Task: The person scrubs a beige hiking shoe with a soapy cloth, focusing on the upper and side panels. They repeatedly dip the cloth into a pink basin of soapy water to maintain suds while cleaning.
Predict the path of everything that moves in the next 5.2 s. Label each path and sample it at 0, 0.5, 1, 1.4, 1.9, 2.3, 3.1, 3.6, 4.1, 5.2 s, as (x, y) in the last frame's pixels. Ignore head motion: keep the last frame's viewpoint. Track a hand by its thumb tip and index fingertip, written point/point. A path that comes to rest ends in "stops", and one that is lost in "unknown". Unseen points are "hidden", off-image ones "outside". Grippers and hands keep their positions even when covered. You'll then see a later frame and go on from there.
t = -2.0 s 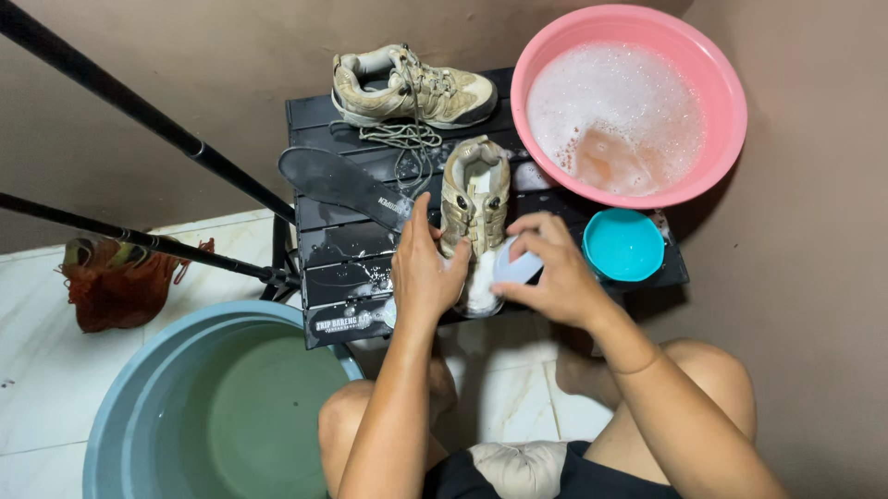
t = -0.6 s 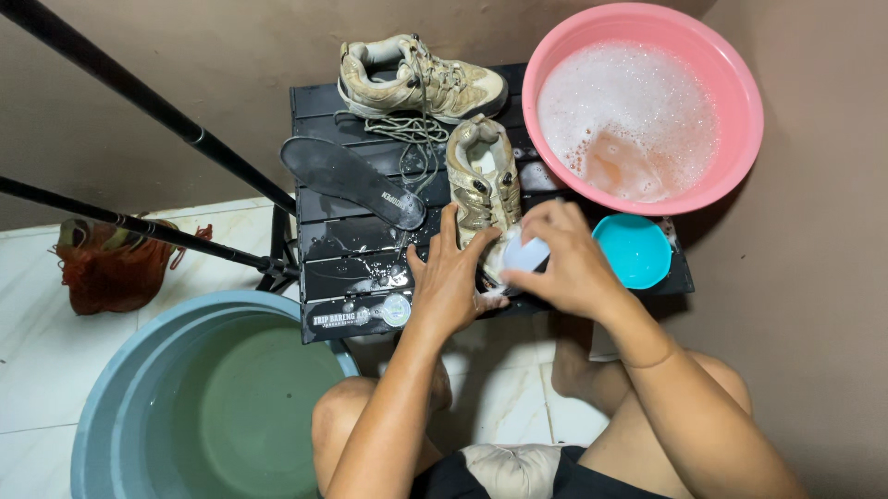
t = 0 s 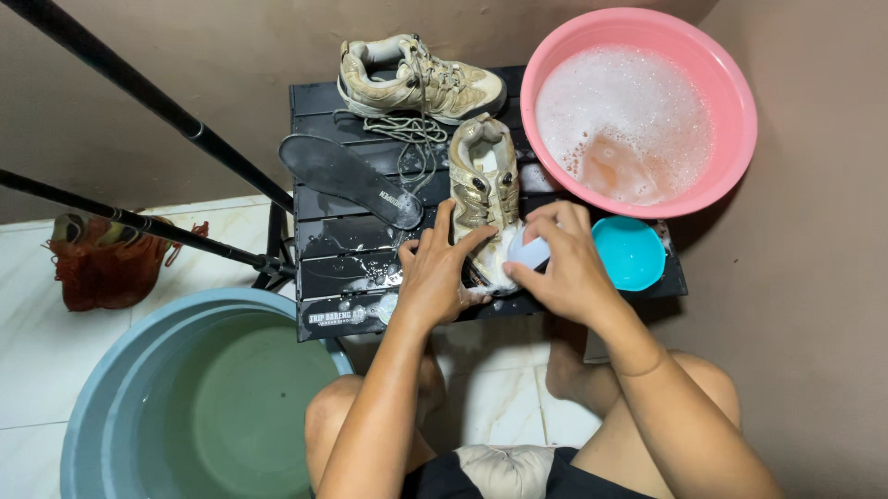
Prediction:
pale blue scrub brush: (527, 251) (528, 250) (528, 251) (508, 293) (522, 263) (521, 271) (525, 274) (510, 276) (503, 267) (516, 272)
right hand: (510, 270)/(530, 247) (513, 267)/(536, 249) (512, 274)/(532, 252) (496, 324)/(510, 298) (505, 286)/(524, 261) (506, 297)/(521, 271) (512, 304)/(528, 276) (494, 308)/(506, 275) (487, 296)/(507, 262) (502, 302)/(515, 274)

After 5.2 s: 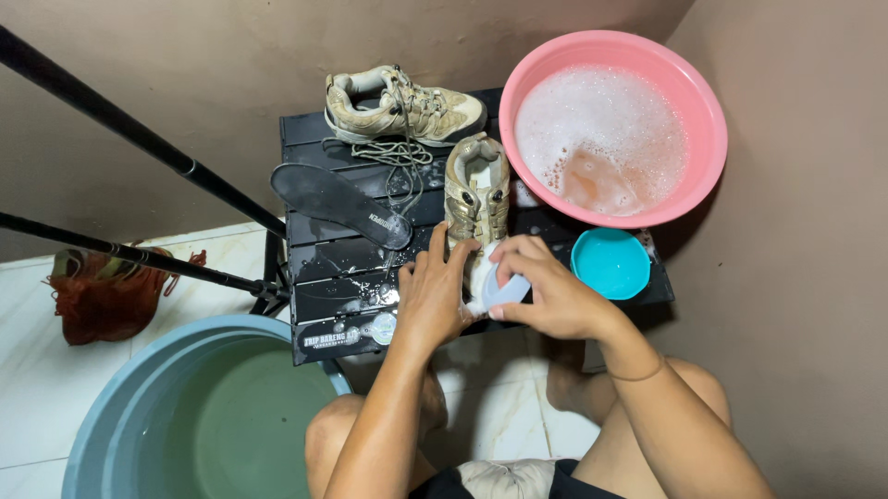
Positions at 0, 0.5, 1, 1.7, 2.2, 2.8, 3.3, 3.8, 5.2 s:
beige hiking shoe: (477, 218) (456, 232) stops
pale blue scrub brush: (505, 286) (499, 279) (506, 267) (502, 261) (502, 257) (501, 263) (507, 261) (513, 257) (505, 280)
left hand: (478, 318)/(475, 247) (476, 325)/(451, 267) (482, 322)/(449, 266) (478, 320)/(450, 263) (483, 318)/(452, 260) stops
right hand: (493, 315)/(505, 288) (481, 308)/(492, 266) (490, 289)/(510, 266) (483, 282)/(503, 253) (482, 276)/(510, 248) (484, 285)/(505, 258) (490, 284)/(512, 259) (496, 274)/(518, 254) (489, 305)/(508, 280)

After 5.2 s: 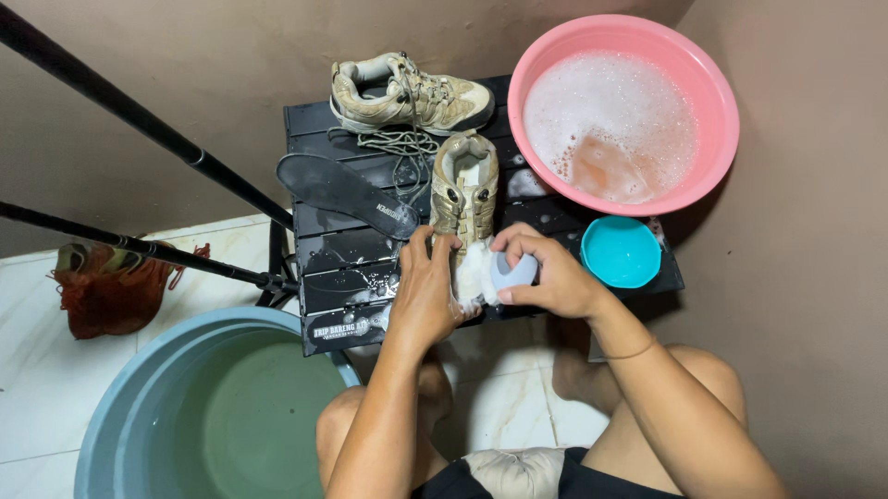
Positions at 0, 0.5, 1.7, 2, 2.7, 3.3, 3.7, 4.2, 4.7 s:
pale blue scrub brush: (512, 272) (502, 269) (519, 226) (526, 221) (495, 280) (503, 257) (517, 229) (517, 235) (509, 248)
left hand: (481, 313)/(456, 248) (479, 307)/(447, 235) (488, 307)/(458, 235) (483, 305)/(448, 237) (470, 302)/(437, 235) (469, 301)/(438, 237) (478, 304)/(446, 236) (493, 307)/(468, 240) (495, 300)/(474, 239)
right hand: (497, 296)/(516, 272) (483, 297)/(502, 259) (498, 241)/(526, 211) (501, 231)/(533, 209) (474, 317)/(500, 276) (481, 285)/(506, 251) (492, 246)/(518, 213) (494, 251)/(519, 223) (493, 270)/(513, 242)

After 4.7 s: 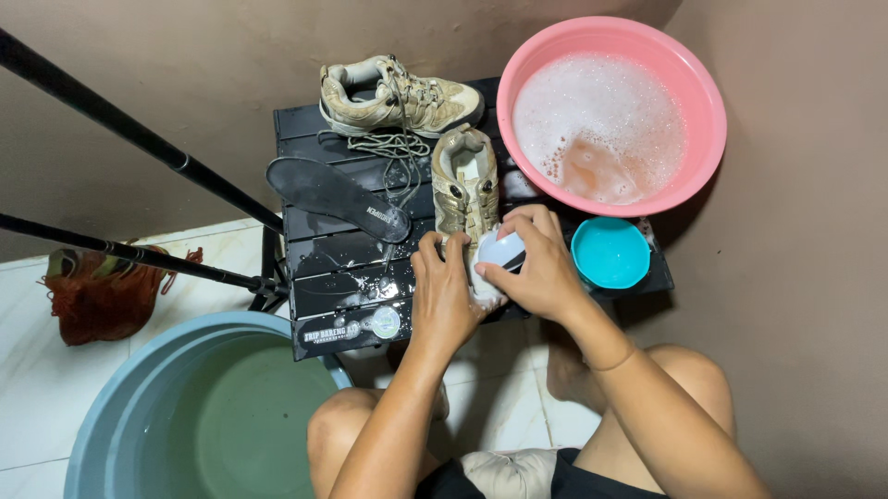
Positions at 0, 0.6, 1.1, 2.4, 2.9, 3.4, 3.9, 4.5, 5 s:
pale blue scrub brush: (499, 249) (496, 254) (524, 233) (555, 189) (505, 251) (516, 243) (519, 239) (504, 271) (507, 253)
left hand: (486, 301)/(464, 241) (482, 298)/(465, 244) (456, 271)/(444, 230) (497, 290)/(447, 202) (500, 305)/(449, 206) (497, 297)/(465, 195) (497, 296)/(459, 210) (483, 308)/(459, 211) (484, 309)/(457, 213)
right hand: (484, 271)/(504, 243) (480, 276)/(496, 247) (509, 240)/(522, 228) (534, 209)/(565, 181) (491, 269)/(505, 244) (500, 261)/(517, 238) (505, 258)/(521, 235) (491, 297)/(502, 266) (488, 268)/(510, 237)

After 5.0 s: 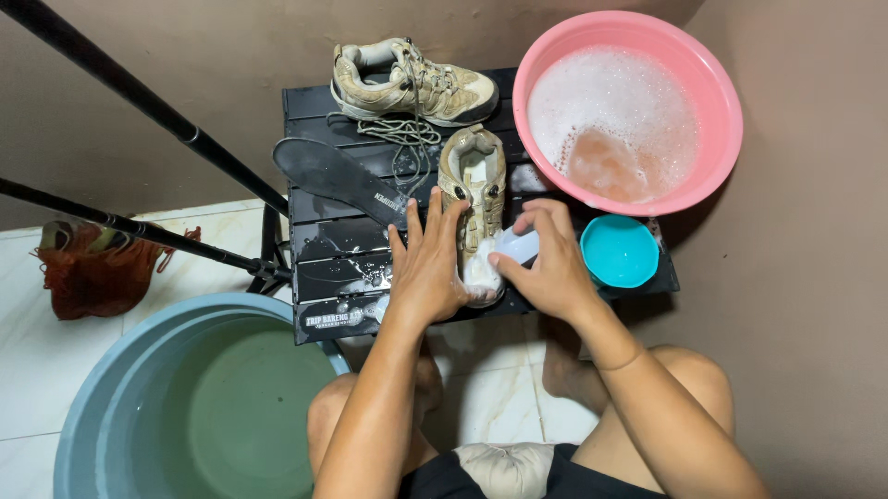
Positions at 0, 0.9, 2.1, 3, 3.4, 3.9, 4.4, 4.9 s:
beige hiking shoe: (476, 213) (477, 222) (464, 207) (413, 228) stops
pale blue scrub brush: (515, 247) (508, 273) (522, 265) (494, 286) (512, 265) (506, 266) (504, 283) (494, 312)
left hand: (490, 302)/(466, 204) (467, 329)/(465, 207) (485, 296)/(484, 223) (455, 306)/(466, 246) (459, 292)/(466, 245) (452, 291)/(466, 245) stops
right hand: (495, 261)/(519, 231) (484, 295)/(512, 272) (497, 281)/(521, 242) (470, 312)/(492, 273) (487, 275)/(521, 251) (483, 277)/(512, 254) (481, 310)/(514, 285) (479, 352)/(499, 322)

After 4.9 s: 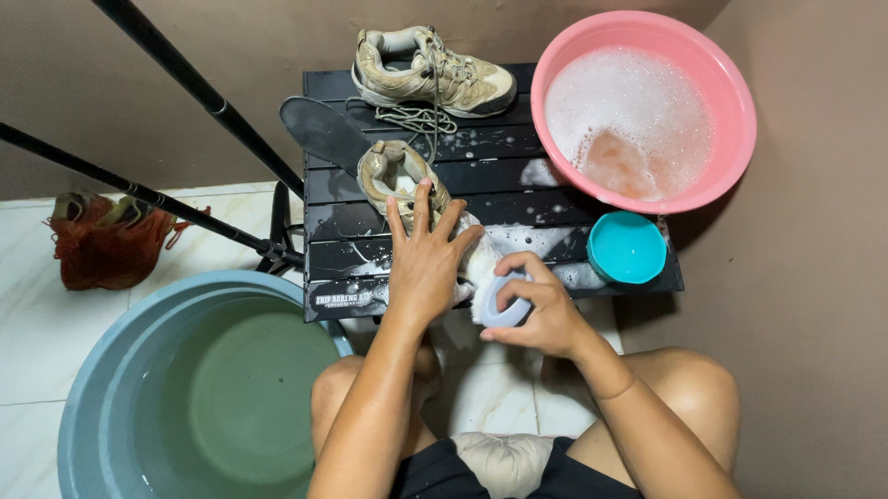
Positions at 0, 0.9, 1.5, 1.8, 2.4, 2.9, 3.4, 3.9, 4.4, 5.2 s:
beige hiking shoe: (426, 213) (427, 215) (428, 215) (428, 216) (426, 214) (429, 207) (443, 212) (459, 213) (464, 205) (468, 206)
pale blue scrub brush: (499, 299) (523, 273) (518, 277) (511, 284) (501, 259) (499, 251) (492, 268) (497, 270) (489, 266) (510, 262)
left hand: (458, 283)/(475, 233) (463, 289)/(475, 230) (463, 288)/(476, 230) (465, 288)/(476, 230) (455, 290)/(478, 231) (468, 280)/(470, 195) (469, 289)/(456, 182) (466, 262)/(447, 179) (470, 291)/(453, 177) (488, 286)/(459, 178)
right hand: (483, 337)/(503, 309) (497, 289)/(529, 284) (492, 294)/(524, 290) (485, 307)/(513, 291) (483, 289)/(498, 247) (482, 277)/(499, 239) (478, 300)/(492, 260) (481, 296)/(500, 261) (469, 289)/(489, 253) (491, 291)/(511, 257)

